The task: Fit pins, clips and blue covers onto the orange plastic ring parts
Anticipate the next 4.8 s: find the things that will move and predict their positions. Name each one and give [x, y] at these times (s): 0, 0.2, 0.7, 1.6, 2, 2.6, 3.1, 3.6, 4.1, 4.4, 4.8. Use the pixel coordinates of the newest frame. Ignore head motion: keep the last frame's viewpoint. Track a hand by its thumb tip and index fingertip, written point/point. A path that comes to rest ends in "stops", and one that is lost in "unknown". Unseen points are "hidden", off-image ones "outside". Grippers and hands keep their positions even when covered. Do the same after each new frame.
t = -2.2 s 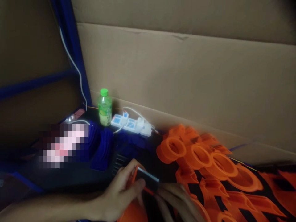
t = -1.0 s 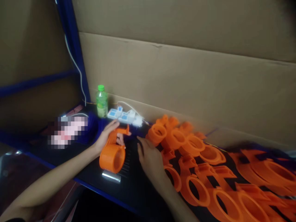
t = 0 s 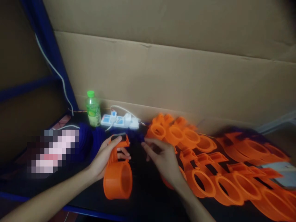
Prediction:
orange plastic ring part: [117, 171] [118, 176] [119, 186] [119, 194] [132, 186] [121, 209] [108, 200] [128, 164] [132, 166] [132, 167] [130, 168]
small blue plastic clip: [140, 140] [138, 146] [131, 152] [131, 157] [130, 147] [119, 169] [97, 167] [113, 141] [119, 142] [119, 147] [122, 167]
blue plastic cover: hidden hidden hidden hidden hidden hidden [94, 133] [131, 147] [137, 149] [136, 151] [142, 167]
serrated metal blade: [119, 135] [118, 137] [122, 144] [124, 148] hidden hidden hidden hidden hidden hidden [120, 150]
small black plastic plate: [118, 138] [119, 141] [122, 149] [123, 152] hidden hidden hidden hidden hidden hidden hidden
left hand: [122, 137]/[125, 139] [120, 139]/[125, 141] [123, 148]/[126, 147] [126, 154]/[128, 150] [129, 156]/[131, 148] [121, 166]/[132, 153] [99, 167]/[108, 149] [119, 142]/[119, 133] [126, 143]/[125, 139] [127, 148]/[124, 140] [131, 170]/[128, 146]
right hand: [143, 143]/[141, 140] [141, 149]/[138, 145] [136, 160]/[132, 157] [138, 167]/[133, 159] [142, 159]/[135, 151] [113, 135]/[114, 131] [101, 132]/[101, 126] [132, 148]/[128, 139] [138, 157]/[138, 150] [137, 161]/[138, 151] [140, 157]/[140, 151]

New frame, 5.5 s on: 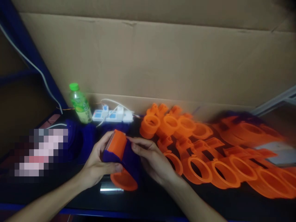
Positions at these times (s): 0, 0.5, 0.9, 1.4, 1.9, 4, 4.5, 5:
orange plastic ring part: [120, 163] [120, 162] [118, 158] [116, 158] [115, 163] hidden hidden hidden
small blue plastic clip: [110, 158] [111, 159] [112, 168] [110, 174] [111, 180] hidden hidden hidden
serrated metal blade: [110, 141] [110, 142] [110, 150] [106, 156] [106, 160] hidden hidden hidden
left hand: [120, 162]/[119, 132] [120, 163]/[120, 133] [122, 172]/[122, 135] [122, 182]/[123, 141] [121, 191]/[124, 144] [118, 142]/[127, 141] [119, 144]/[128, 146] [119, 145]/[126, 137]
right hand: [131, 145]/[127, 137] [132, 142]/[126, 135] [131, 145]/[127, 137] [132, 148]/[126, 139] [131, 149]/[127, 145] unknown

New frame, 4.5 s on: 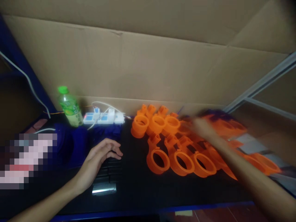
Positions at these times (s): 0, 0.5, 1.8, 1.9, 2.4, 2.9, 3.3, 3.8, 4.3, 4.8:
orange plastic ring part: [185, 126] hidden [88, 153] [85, 152] [89, 153] [97, 163] [98, 167] [95, 173] [96, 178] [78, 155]
serrated metal blade: hidden hidden [103, 187] [103, 187] [113, 180] [124, 134] [126, 137] [127, 141] [119, 140] [85, 115]
left hand: [111, 143]/[120, 145] [111, 145]/[118, 137] [83, 121]/[91, 126] [80, 120]/[89, 124] [88, 122]/[94, 128] [102, 133]/[110, 124] [106, 137]/[112, 127] [107, 137]/[114, 131] [112, 144]/[118, 140] [81, 121]/[88, 127]

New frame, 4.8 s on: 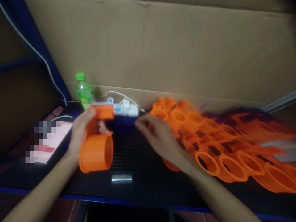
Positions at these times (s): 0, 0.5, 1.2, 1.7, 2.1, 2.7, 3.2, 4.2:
orange plastic ring part: [96, 144] [103, 147] [125, 164] [120, 162] [117, 162] [111, 153] [112, 153] [118, 162]
serrated metal blade: [103, 104] [111, 107] [130, 126] [127, 126] [123, 126] hidden hidden hidden
small black plastic plate: hidden [129, 146] [131, 131] [126, 130] [123, 130] hidden hidden hidden
left hand: [100, 110]/[106, 117] [105, 112]/[109, 118] [134, 136]/[133, 131] [130, 132]/[129, 129] [126, 131]/[125, 132] [112, 116]/[112, 124] [115, 119]/[115, 123] [122, 125]/[120, 128]
right hand: [137, 124]/[136, 126] [136, 146]/[132, 142] [142, 136]/[136, 130] [137, 137]/[130, 130] [133, 134]/[128, 131] [141, 130]/[132, 122] [137, 128]/[133, 125] [135, 135]/[129, 129]

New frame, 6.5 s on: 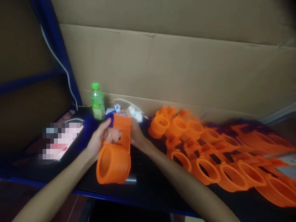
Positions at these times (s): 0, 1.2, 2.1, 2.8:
orange plastic ring part: [116, 154] [134, 152] [136, 151] [137, 150]
small blue plastic clip: [109, 119] [124, 130] [126, 131] [129, 148]
blue plastic cover: hidden [144, 138] [143, 136] [146, 148]
left hand: [110, 118]/[123, 121] [128, 130]/[125, 119] [128, 133]/[127, 120] [136, 151]/[134, 125]
right hand: [119, 120]/[115, 114] [141, 145]/[140, 131] [141, 145]/[141, 131] [145, 140]/[144, 135]

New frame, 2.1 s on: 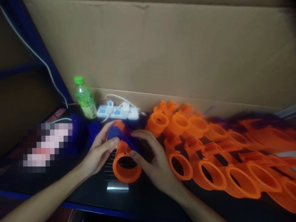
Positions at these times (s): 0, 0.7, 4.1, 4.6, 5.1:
orange plastic ring part: [216, 131] [216, 131] [216, 131] [216, 131] [221, 122]
small blue plastic clip: [115, 133] [114, 157] hidden hidden hidden
blue plastic cover: [134, 141] [136, 156] hidden hidden hidden
left hand: [117, 136]/[117, 120] [123, 161]/[123, 127] [119, 137]/[119, 126] [120, 136]/[121, 127] [117, 135]/[119, 130]
right hand: [132, 151]/[131, 134] [135, 145]/[135, 138] unknown

